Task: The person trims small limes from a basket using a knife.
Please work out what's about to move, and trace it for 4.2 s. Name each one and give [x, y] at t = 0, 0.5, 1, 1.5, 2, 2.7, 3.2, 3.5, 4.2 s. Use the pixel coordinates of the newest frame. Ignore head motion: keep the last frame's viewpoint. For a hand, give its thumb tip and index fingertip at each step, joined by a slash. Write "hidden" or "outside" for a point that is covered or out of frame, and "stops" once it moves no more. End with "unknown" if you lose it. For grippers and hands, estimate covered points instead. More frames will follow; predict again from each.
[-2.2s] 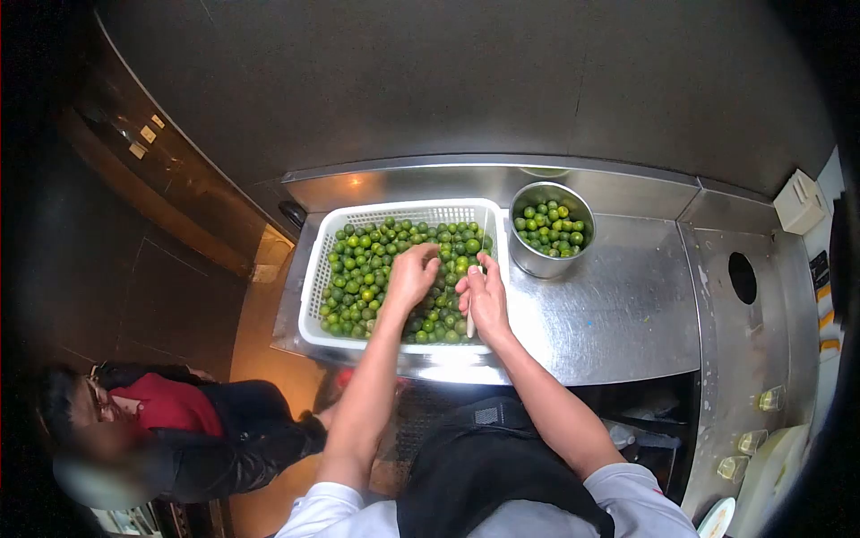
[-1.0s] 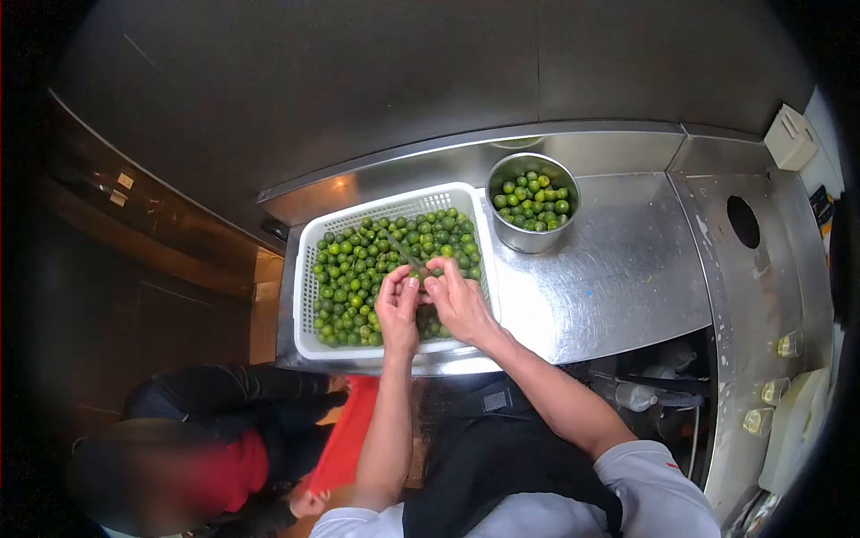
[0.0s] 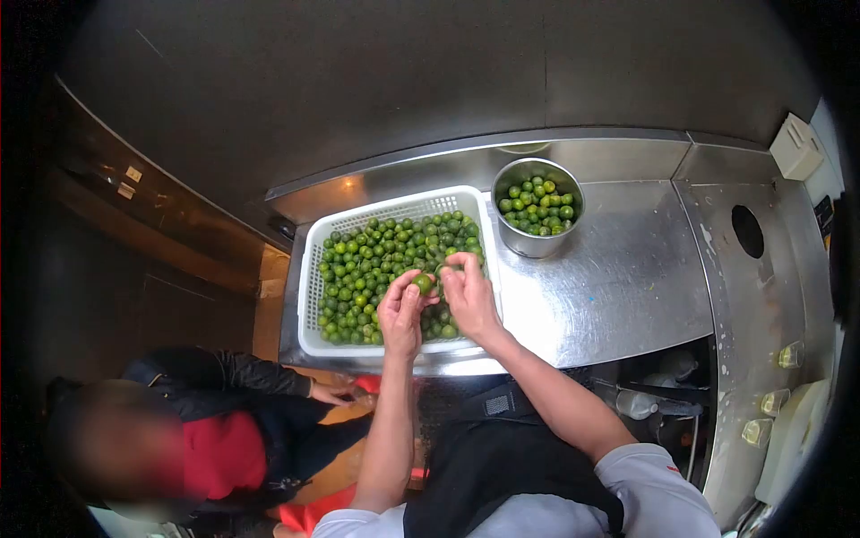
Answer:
paring knife with pale handle: [442, 264] [406, 271] [437, 265] [440, 267] [455, 250] [454, 246] [447, 245] stops
small green lime: [422, 284] [418, 284] [425, 285] [412, 283] [412, 294] [406, 294] [403, 290] [409, 285] [406, 280]
right hand: [446, 270]/[453, 259] [426, 295]/[432, 269] [441, 277]/[446, 262] [442, 274]/[446, 262] [446, 274]/[449, 274] [442, 272]/[445, 272] [435, 267]/[437, 264] [433, 267]/[437, 261] [441, 258]/[437, 261]

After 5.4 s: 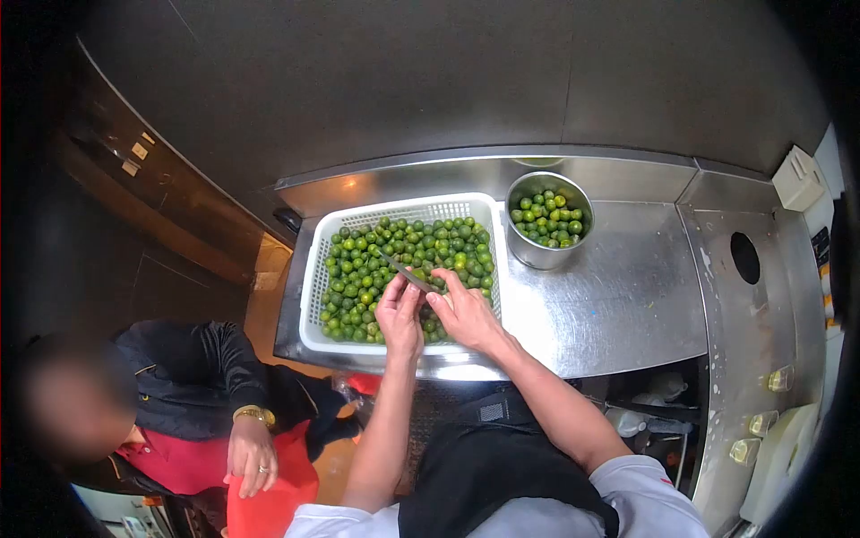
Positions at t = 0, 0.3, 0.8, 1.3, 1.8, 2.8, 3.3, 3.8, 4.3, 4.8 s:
paring knife with pale handle: [413, 278] [413, 276] [412, 270] [421, 265] [422, 259] [405, 200] [393, 220] [392, 220] [371, 207] [367, 227]
left hand: [414, 284]/[409, 268] [416, 285]/[412, 269] [417, 283]/[411, 269] [418, 283]/[417, 271] [425, 285]/[422, 270] [382, 303]/[380, 287] [330, 298]/[329, 283] [326, 308]/[322, 291] [327, 304]/[327, 284] [330, 301]/[324, 287]
right hand: [433, 296]/[440, 271] [435, 296]/[441, 272] [436, 291]/[438, 273] [440, 287]/[440, 271] [440, 285]/[440, 277] [404, 215]/[411, 200] [402, 234]/[408, 210] [403, 235]/[406, 213] [372, 226]/[379, 208] [376, 242]/[382, 220]

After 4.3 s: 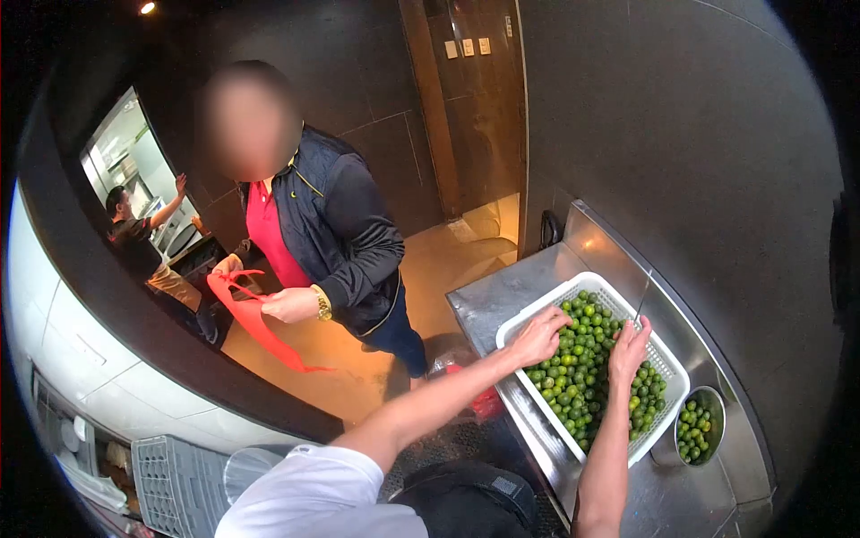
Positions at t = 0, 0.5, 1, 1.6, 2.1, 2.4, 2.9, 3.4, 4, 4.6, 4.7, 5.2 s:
paring knife with pale handle: [638, 312] [621, 319] [599, 322] [599, 320] [603, 321] stops
left hand: [552, 334]/[567, 322] [556, 335]/[563, 322] [572, 344]/[577, 332] [573, 346]/[578, 334] [572, 349]/[578, 339] [575, 350]/[579, 340] [574, 353]/[579, 340] [575, 352]/[578, 338] [579, 345]/[575, 336] [578, 344]/[575, 334] [577, 343]/[574, 332] [566, 337]/[567, 320]
right hand: [628, 325]/[640, 318] [617, 336]/[631, 326] [586, 336]/[595, 327] [583, 342]/[590, 328] [587, 342]/[593, 328] [588, 343]/[593, 327] [588, 342]/[596, 327] [589, 339]/[596, 326] [591, 337]/[598, 329] stops

